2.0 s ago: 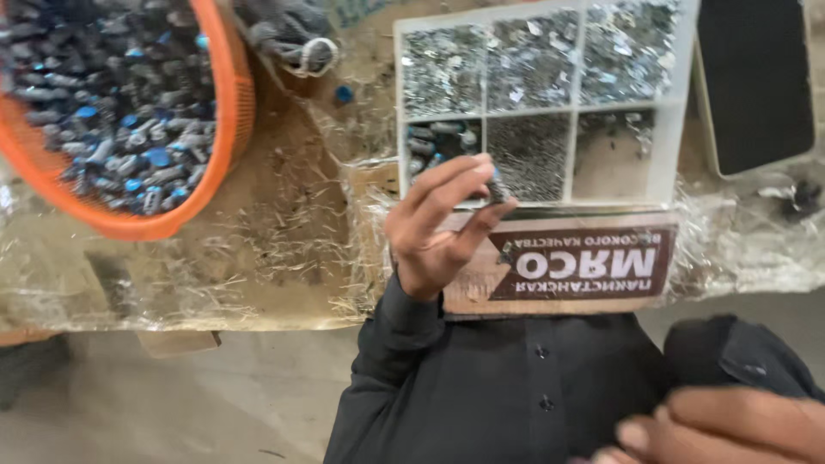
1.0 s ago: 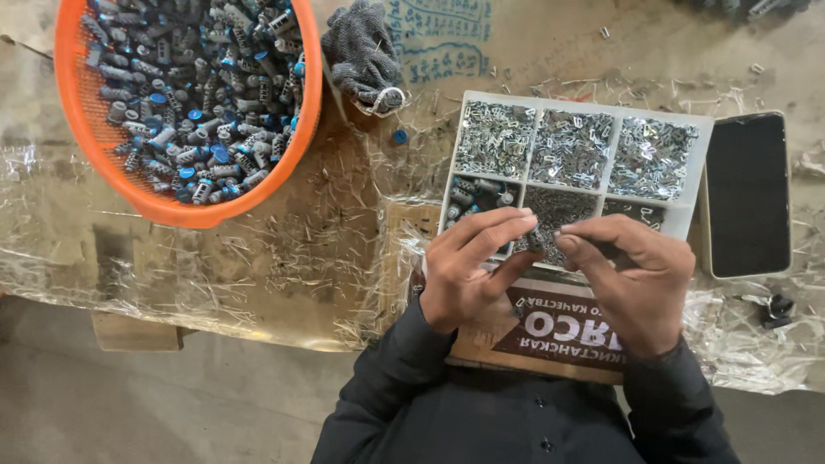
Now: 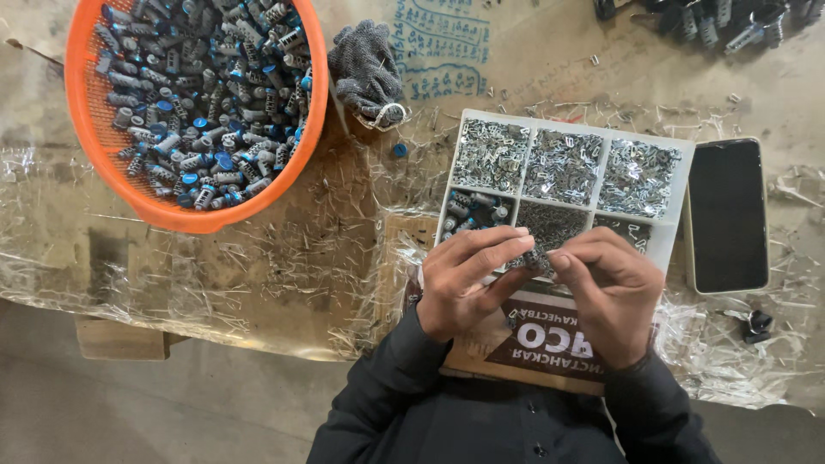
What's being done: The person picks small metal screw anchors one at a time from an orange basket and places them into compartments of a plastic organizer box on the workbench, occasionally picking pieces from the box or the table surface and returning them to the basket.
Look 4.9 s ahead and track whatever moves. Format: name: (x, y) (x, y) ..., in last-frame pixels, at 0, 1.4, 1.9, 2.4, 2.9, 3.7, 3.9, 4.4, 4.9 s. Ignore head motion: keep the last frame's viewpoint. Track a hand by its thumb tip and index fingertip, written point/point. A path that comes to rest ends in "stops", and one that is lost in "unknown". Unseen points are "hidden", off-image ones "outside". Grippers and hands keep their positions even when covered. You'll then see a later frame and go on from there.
right hand: (555, 253)/(553, 254) (555, 258)/(560, 257) (572, 227)/(577, 221) (554, 262)/(562, 255) (552, 254)/(553, 245) (572, 233)/(578, 236) (557, 254)/(560, 246) (551, 253)/(557, 244) (556, 244)/(556, 249)

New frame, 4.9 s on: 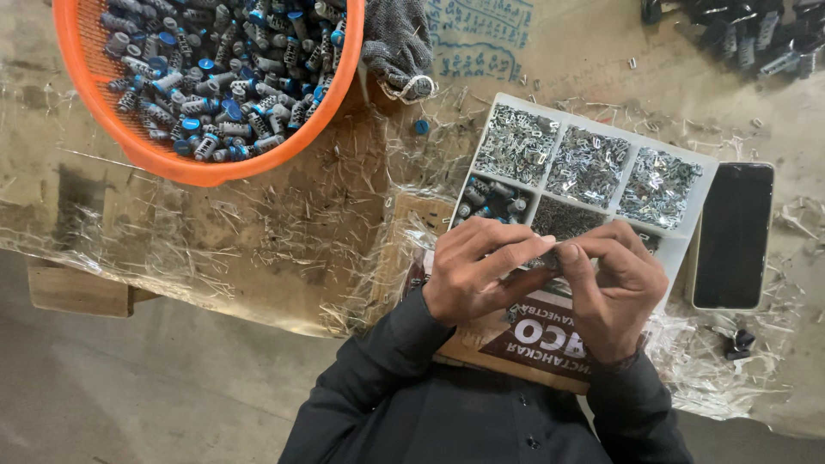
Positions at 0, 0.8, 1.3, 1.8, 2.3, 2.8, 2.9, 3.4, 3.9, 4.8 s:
grey lock cylinder with blue cap: (549, 258) (506, 265) (471, 278) (511, 372) (503, 348) (497, 304) (493, 299) (512, 319) (501, 327) (469, 347)
left hand: (549, 270)/(548, 241) (516, 280)/(499, 245) (489, 302)/(455, 261) (516, 387)/(503, 354) (505, 362)/(503, 339) (506, 316)/(491, 294) (501, 312)/(486, 293) (512, 331)/(505, 311) (505, 334)/(490, 314) (478, 354)/(460, 338)
right hand: (566, 244)/(565, 249) (591, 463)/(629, 462) outside (542, 362)/(564, 340) (537, 351)/(552, 342) (523, 268)/(533, 255) (511, 278)/(520, 266) (512, 299)/(519, 286) (554, 329)/(562, 302) (553, 395)/(566, 388)

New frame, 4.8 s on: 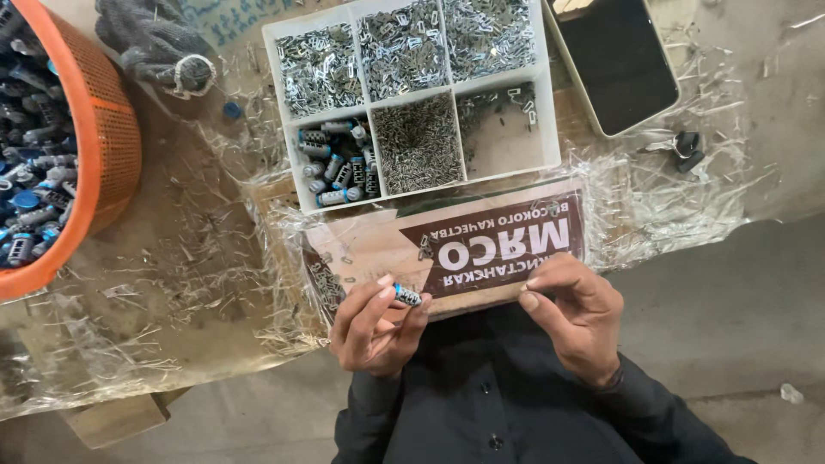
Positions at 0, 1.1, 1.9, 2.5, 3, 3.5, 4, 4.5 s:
grey lock cylinder with blue cap: (406, 295) (417, 307) (488, 319) (502, 314) (488, 315) (504, 323) (480, 317) (483, 314)
left hand: (423, 297)/(388, 291) (431, 316)/(398, 301) (495, 329)/(479, 302) (500, 338)/(495, 309) (496, 327)/(480, 297) (505, 342)/(494, 305) (489, 333)/(468, 303) (485, 337)/(468, 309)
right hand: (524, 299)/(530, 285) (452, 310)/(445, 249) (502, 312)/(511, 306) (517, 317)/(514, 292) (522, 303)/(528, 257) (534, 341)/(528, 330) (526, 318)/(538, 312) (500, 318)/(503, 303)

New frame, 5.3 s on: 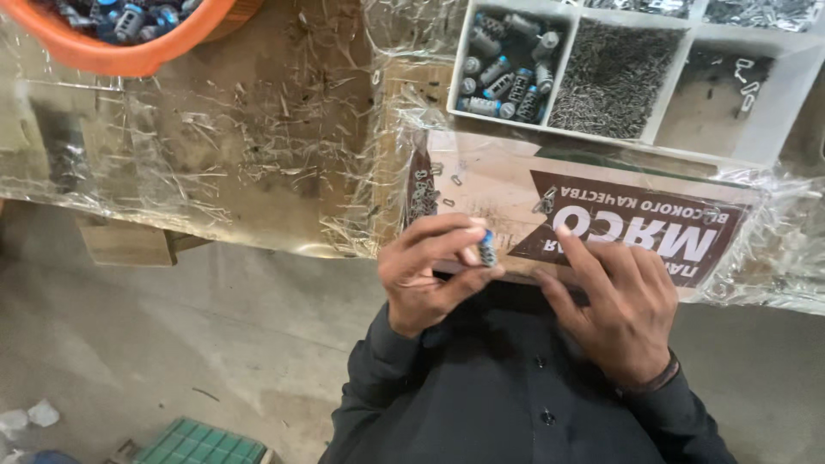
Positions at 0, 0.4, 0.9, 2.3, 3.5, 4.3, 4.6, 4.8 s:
grey lock cylinder with blue cap: (487, 249) (506, 262) (560, 317) (507, 285) (531, 286) (553, 298) stops
left hand: (494, 266)/(481, 233) (511, 277)/(500, 244) (558, 334)/(558, 300) (509, 300)/(494, 269) (534, 302)/(528, 267) (545, 317)/(548, 276) (550, 315)/(550, 273) (547, 309)/(550, 272)
right hand: (542, 274)/(562, 230) (551, 294)/(552, 267) (569, 343)/(579, 333) (528, 288)/(542, 267) (541, 294)/(549, 287) (574, 297)/(610, 294) (571, 299)/(608, 290) (569, 288)/(602, 287)

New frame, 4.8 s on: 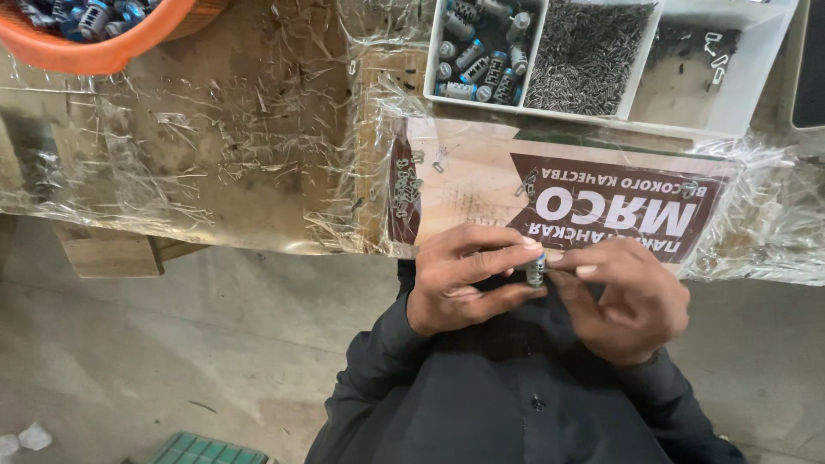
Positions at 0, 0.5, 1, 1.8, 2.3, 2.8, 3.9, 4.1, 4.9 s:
grey lock cylinder with blue cap: (535, 269) (514, 265) (410, 245) (523, 265) (507, 260) (431, 252) (537, 266) (561, 259) (604, 241)
black-headed keys on a ring: outside outside outside outside outside outside outside outside (723, 247)
left hand: (533, 286)/(533, 247) (510, 283)/(502, 248) (425, 260)/(395, 230) (522, 283)/(510, 248) (502, 276)/(488, 247) (448, 266)/(416, 237) (533, 285)/(529, 251) (544, 283)/(558, 253) (586, 251)/(602, 230)
right hand: (554, 264)/(585, 260) (540, 262)/(547, 230) (475, 257)/(464, 220) (544, 263)/(555, 258) (520, 254)/(521, 218) (475, 243)/(479, 190) (564, 268)/(574, 235) (558, 272)/(566, 242) (701, 242)/(718, 228)

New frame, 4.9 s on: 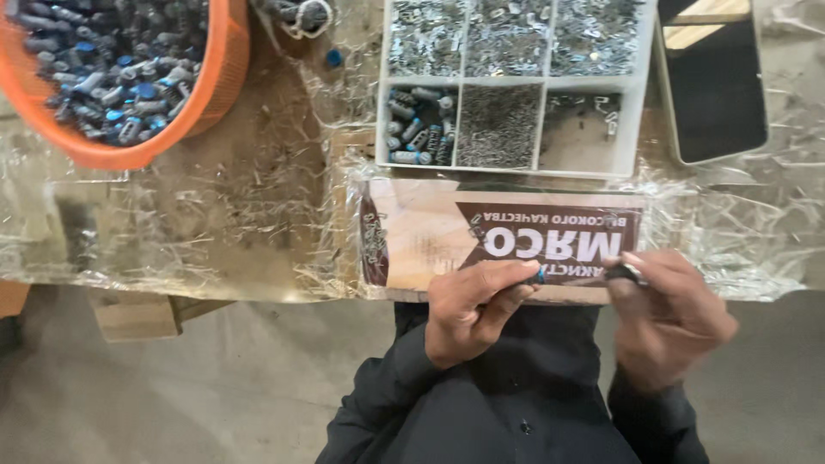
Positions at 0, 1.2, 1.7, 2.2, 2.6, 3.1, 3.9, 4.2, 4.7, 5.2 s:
black-headed keys on a ring: hidden hidden hidden hidden hidden (762, 209) (732, 180) stops
grey lock cylinder with blue cap: hidden hidden hidden hidden hidden hidden hidden (514, 190) (463, 112) (470, 99)
left hand: (523, 285)/(530, 266) (457, 266)/(424, 224) (435, 247)/(414, 219) (414, 242)/(392, 217) (413, 211)/(396, 184) (418, 221)/(399, 193) (447, 109)/(449, 88) (489, 233)/(507, 207) (477, 140)/(464, 89) (480, 125)/(463, 75)
right hand: (623, 271)/(633, 257) (747, 60)/(760, 3) outside outside outside (782, 206)/(780, 173) (609, 240)/(623, 219) (537, 203)/(537, 197) (514, 107)/(526, 88) (502, 90)/(507, 83)

